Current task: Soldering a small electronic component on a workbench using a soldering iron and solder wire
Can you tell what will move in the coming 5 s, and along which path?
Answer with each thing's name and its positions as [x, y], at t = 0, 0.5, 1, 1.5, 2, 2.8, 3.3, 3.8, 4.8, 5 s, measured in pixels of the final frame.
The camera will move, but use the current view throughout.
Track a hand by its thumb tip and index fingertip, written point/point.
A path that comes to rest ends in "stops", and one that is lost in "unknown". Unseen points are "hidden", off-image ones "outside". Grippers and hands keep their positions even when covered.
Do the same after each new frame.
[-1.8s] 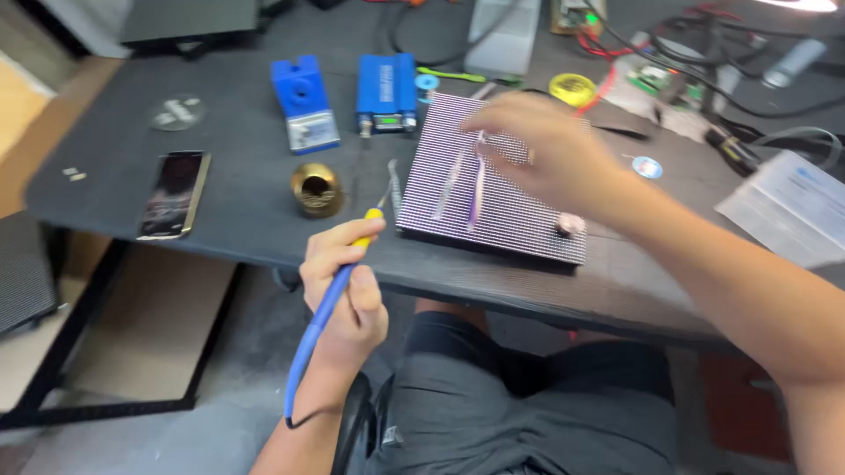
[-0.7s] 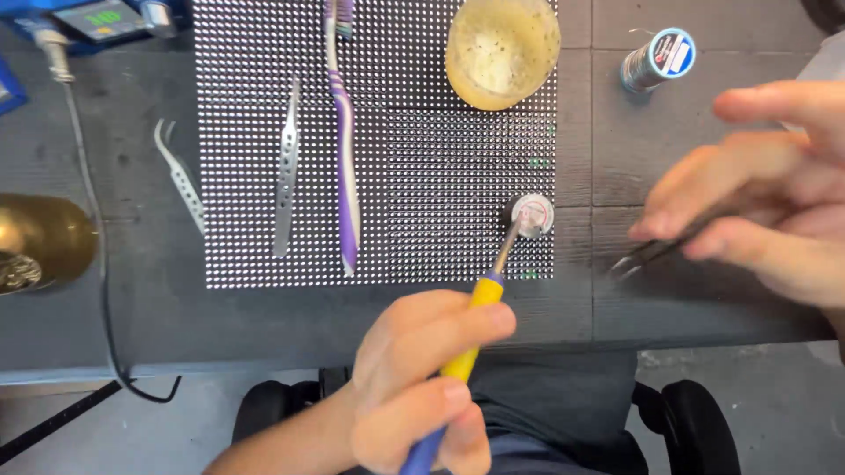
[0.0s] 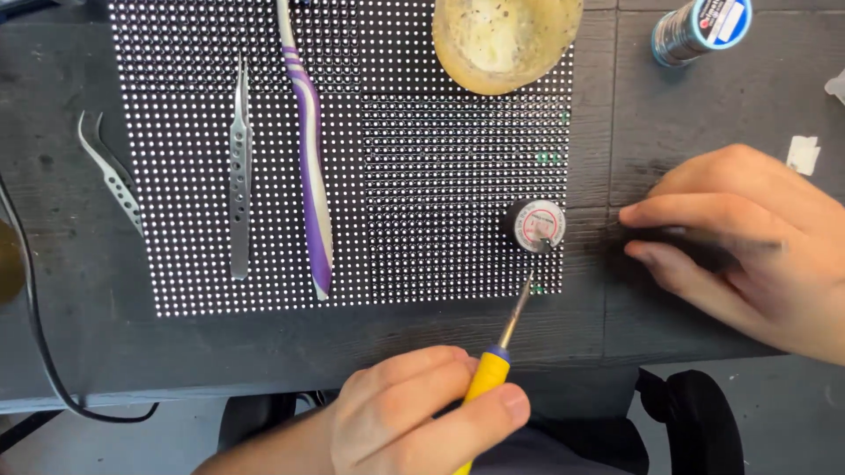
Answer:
yellow and blue soldering iron: [490, 375] [510, 379] [511, 376] stops
black tweezers: [693, 236] [692, 279] [664, 271] [659, 276] [655, 277] [650, 276] [648, 278] stops
left hand: [497, 387]/[512, 397] [511, 384]/[541, 396] [524, 400]/[532, 392] [527, 401]/[532, 387] [537, 406]/[534, 387] [534, 409]/[534, 388] [531, 404]/[537, 387] [534, 407]/[532, 387] [530, 398]/[538, 387] [529, 396]/[536, 383]
right hand: [640, 250]/[630, 210] [635, 301]/[610, 264] [598, 291]/[577, 256] [591, 291]/[570, 262] [598, 292]/[577, 261] [598, 294]/[577, 258] [597, 295]/[576, 260] stops

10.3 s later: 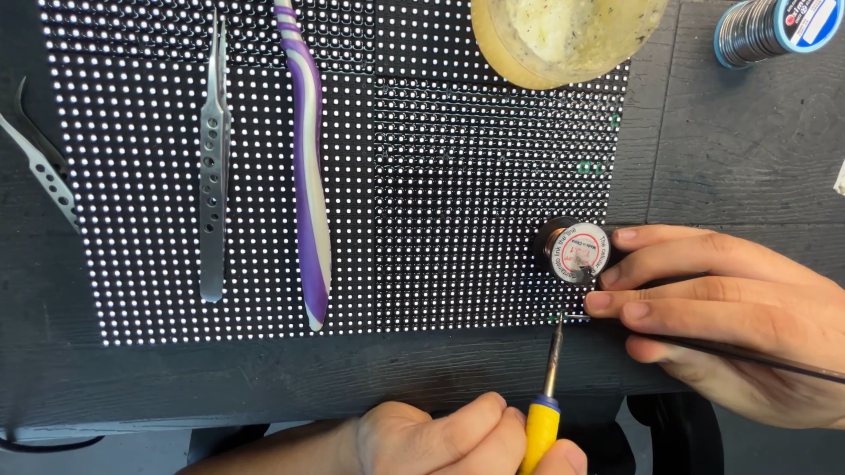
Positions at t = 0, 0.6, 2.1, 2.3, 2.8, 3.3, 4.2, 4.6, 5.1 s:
yellow and blue soldering iron: [543, 422] [544, 422] [542, 425] [542, 425] [543, 426] [543, 421] [535, 443] [571, 445] [539, 431]
black tweezers: [716, 347] [715, 347] [715, 346] [714, 347] [715, 346] [718, 343] [754, 347] [750, 384] [729, 354]
left hand: [563, 455]/[568, 442] [560, 454]/[568, 442] [560, 459]/[567, 443] [560, 456]/[566, 441] [563, 459]/[568, 441] [560, 452]/[570, 444] outside/[562, 457] [574, 471]/[594, 465] [558, 467]/[564, 445]
right hand: [647, 351]/[624, 316] [647, 350]/[628, 315] [648, 350]/[626, 313] [647, 350]/[624, 312] [648, 350]/[624, 312] [653, 347]/[627, 310] [697, 355]/[671, 318] [675, 386]/[654, 356] [669, 359]/[643, 314]

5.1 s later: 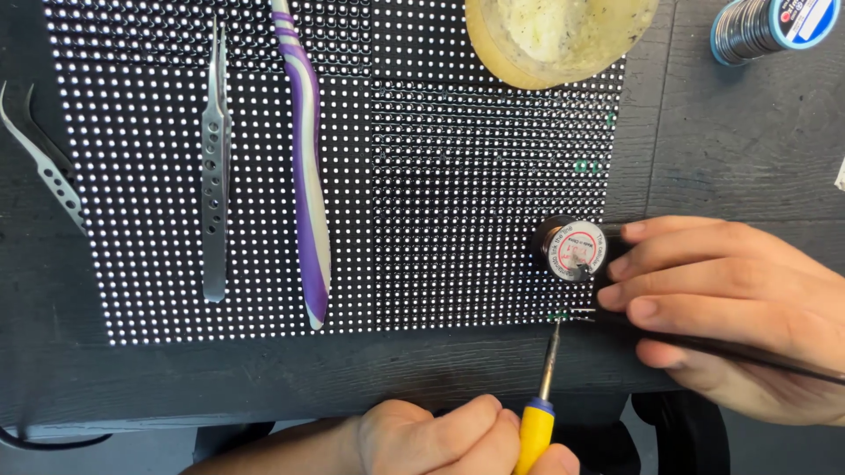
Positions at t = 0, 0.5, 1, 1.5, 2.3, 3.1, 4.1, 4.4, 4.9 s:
yellow and blue soldering iron: [536, 426] [541, 425] [542, 422] [545, 438] [569, 447] [540, 433] [537, 425] stops
black tweezers: [722, 347] [708, 341] [709, 340] [740, 363] [777, 351] [725, 341] [709, 345] stops
left hand: [556, 462]/[560, 440] [562, 462]/[565, 437] [563, 461]/[566, 436] [564, 471]/[575, 457] [566, 463]/[584, 471] outside/[558, 445] [558, 467]/[553, 436] stops
right hand: [664, 353]/[637, 308] [644, 344]/[617, 313] [646, 343]/[619, 313] [674, 369]/[654, 336] [672, 340]/[664, 321] [651, 351]/[629, 315] [639, 351]/[620, 318] stops

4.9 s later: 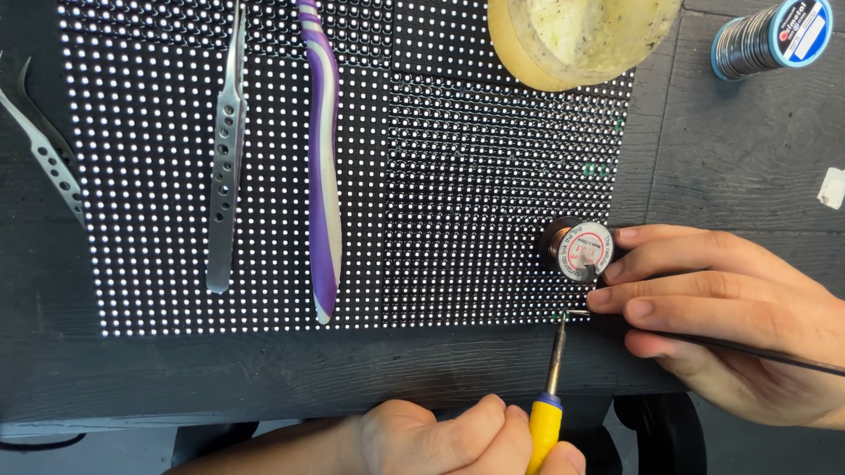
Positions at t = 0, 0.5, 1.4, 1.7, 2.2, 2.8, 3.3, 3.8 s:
yellow and blue soldering iron: [545, 421] [546, 421] [545, 421] [545, 421] [544, 422] [543, 432] [544, 448] outside
black tweezers: [718, 343] [718, 343] [719, 346] [722, 348] [722, 349] [725, 351] [764, 352] [804, 273]
left hand: [567, 466]/[561, 432] [565, 463]/[562, 432] [564, 462]/[564, 435] [568, 461]/[567, 436] [566, 460]/[566, 438] [564, 473]/[563, 441] [554, 471]/[571, 465] unknown
right hand: [647, 348]/[630, 310] [647, 347]/[626, 314] [645, 347]/[628, 313] [645, 347]/[629, 312] [646, 348]/[629, 313] [648, 352]/[633, 317] [694, 355]/[673, 314] [758, 291]/[758, 244]

